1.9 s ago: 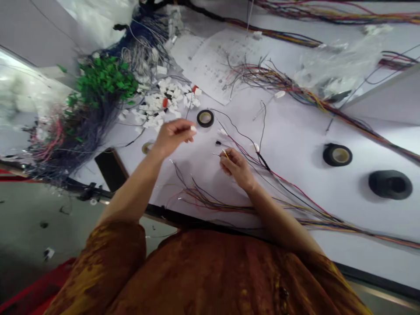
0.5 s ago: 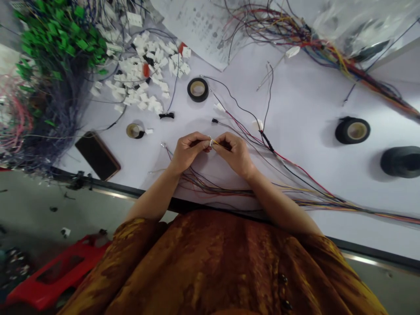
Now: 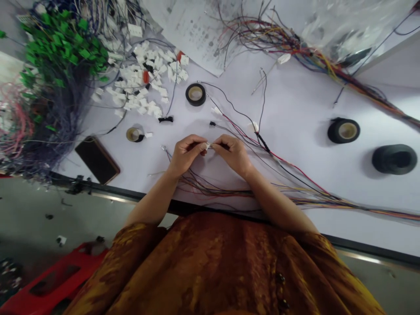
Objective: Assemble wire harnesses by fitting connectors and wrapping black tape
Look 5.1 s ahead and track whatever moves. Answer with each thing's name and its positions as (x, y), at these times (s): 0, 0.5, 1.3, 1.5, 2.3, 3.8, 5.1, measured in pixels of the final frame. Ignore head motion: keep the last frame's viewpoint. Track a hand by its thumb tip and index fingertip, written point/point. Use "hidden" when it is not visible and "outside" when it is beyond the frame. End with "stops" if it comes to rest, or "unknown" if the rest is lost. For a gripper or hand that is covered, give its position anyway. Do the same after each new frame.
left hand: (209, 145)/(208, 143) (204, 140)/(202, 142) (211, 145)/(207, 146) (212, 145)/(209, 148) (211, 148)/(209, 151) (193, 144)/(190, 137) (257, 295)/(264, 260)

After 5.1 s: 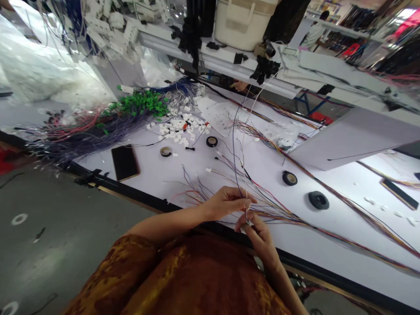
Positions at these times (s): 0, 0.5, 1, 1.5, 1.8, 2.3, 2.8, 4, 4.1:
small white connector: (209, 170) (209, 170) (209, 170) (209, 170) (209, 170) (211, 166) (214, 163) (214, 167) (214, 167)
wire pair with wide white plug: (247, 199) (241, 203) (237, 177) (249, 175) (253, 176) (259, 178) (260, 179) stops
left hand: (256, 204)/(256, 208) (244, 196)/(244, 201) (192, 128)/(193, 134) (213, 145)/(215, 147) (215, 159)/(216, 153) (218, 162)/(217, 161) (215, 158)/(213, 161) (217, 162)/(214, 165) (217, 162)/(214, 165)
right hand: (244, 222)/(241, 229) (242, 220)/(236, 224) (280, 212)/(277, 213) (248, 164)/(251, 155) (217, 154)/(219, 157) (222, 159)/(223, 159) (220, 161)/(220, 164) (219, 169)/(218, 171) (219, 169)/(218, 170)

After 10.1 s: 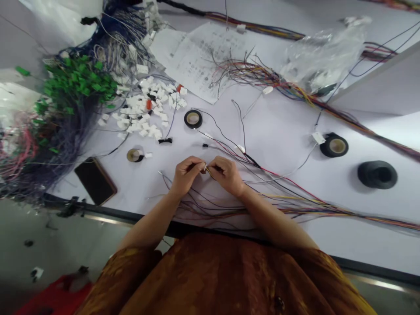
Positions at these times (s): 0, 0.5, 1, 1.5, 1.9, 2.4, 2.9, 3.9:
small white connector: (205, 166) (195, 169) (187, 176) (187, 177) (186, 178) (187, 178) (187, 181) (201, 200)
thin harness branch wires: (211, 170) (206, 171) (204, 178) (210, 184) (201, 183) (198, 183) (199, 185) (217, 193)
wire pair with wide white plug: (279, 179) (274, 178) (262, 184) (271, 195) (273, 191) (263, 199) (265, 199) (284, 197)
large black tape roll: (335, 145) (335, 145) (335, 145) (336, 143) (221, 168) (209, 179) (205, 180) (228, 168)
left hand: (206, 165)/(205, 166) (202, 172)/(200, 164) (200, 175)/(195, 167) (193, 179)/(195, 174) (189, 178)/(196, 173) (189, 180)/(196, 172) (190, 181)/(195, 175) (221, 199)/(220, 194)
right hand: (210, 167)/(211, 173) (207, 171)/(208, 174) (349, 168)/(348, 156) (341, 145)/(343, 140) (215, 167)/(212, 162) (203, 202)/(207, 189) (214, 208)/(216, 191) (235, 174)/(234, 163)

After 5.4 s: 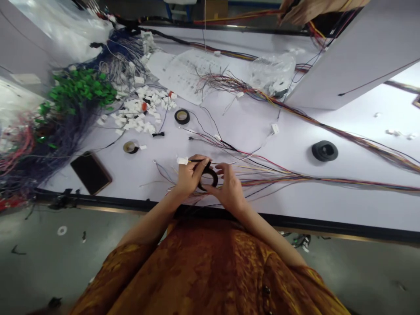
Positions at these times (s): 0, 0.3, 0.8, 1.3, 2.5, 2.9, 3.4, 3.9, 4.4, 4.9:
small white connector: (182, 161) (174, 158) (178, 154) (187, 140) (181, 146) (194, 166) (179, 148) (178, 155) stops
thin harness branch wires: (196, 161) (189, 160) (191, 158) (202, 148) (200, 152) (202, 157) (194, 154) (193, 154) (192, 158) (191, 157)
wire pair with wide white plug: (248, 157) (242, 167) (235, 167) (247, 152) (242, 151) (244, 154) (244, 151) (237, 153) (244, 151) (235, 152)
large black tape roll: (208, 179) (211, 183) (212, 181) (224, 161) (252, 135) stops
strip of black tape: hidden hidden hidden hidden (206, 152) (207, 154) (199, 157) (200, 153) (196, 158) (197, 160)
left hand: (208, 159)/(212, 161) (205, 158)/(207, 163) (206, 159)/(203, 165) (216, 155)/(213, 157) (199, 145)/(199, 155) (200, 158)/(203, 160) (196, 150)/(196, 156) (192, 152)/(195, 156) (191, 151)/(192, 154) (189, 150)/(191, 156)
right hand: (205, 182)/(215, 167) (214, 178)/(214, 160) (212, 182)/(204, 166) (217, 164)/(216, 157) (204, 156)/(206, 158) (204, 150)/(209, 154) (210, 155)/(211, 145) (204, 148)/(207, 152) (202, 159)/(202, 149) (198, 158)/(199, 160)

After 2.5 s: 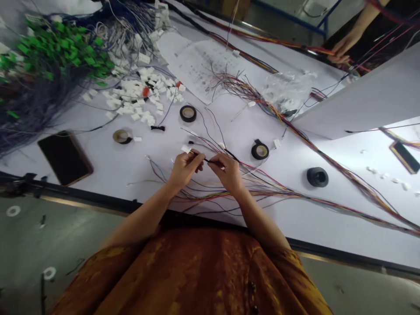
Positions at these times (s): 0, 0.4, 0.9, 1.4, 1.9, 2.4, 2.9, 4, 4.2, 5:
small white connector: (186, 150) (196, 174) (182, 152) (180, 162) (181, 158) (181, 158) (200, 181) (184, 151) (183, 151) (186, 146)
thin harness branch wires: (205, 159) (207, 165) (198, 161) (199, 162) (196, 164) (196, 165) (195, 162) (195, 159) (194, 159) (204, 162)
wire pair with wide white plug: (251, 169) (252, 173) (253, 171) (247, 172) (254, 170) (245, 171) (250, 175) (246, 176) (245, 175) (239, 176)
strip of black tape: (211, 161) (212, 163) (203, 166) (207, 163) (200, 165) (202, 170) (194, 159) (195, 166) (194, 167) (231, 122)
left hand: (206, 153)/(203, 163) (205, 167)/(206, 169) (202, 158)/(199, 163) (199, 161)/(200, 164) (196, 158)/(196, 161) (196, 157)/(195, 164) (201, 177)/(206, 175) (195, 151)/(195, 156) (195, 153)/(195, 158) (200, 146)/(195, 153)
right hand: (208, 164)/(209, 167) (210, 158)/(213, 163) (215, 166)/(218, 155) (213, 159)/(214, 163) (207, 168)/(207, 157) (204, 168)/(204, 170) (190, 162)/(200, 162) (201, 173)/(191, 163) (192, 174)/(191, 176) (251, 98)/(249, 111)

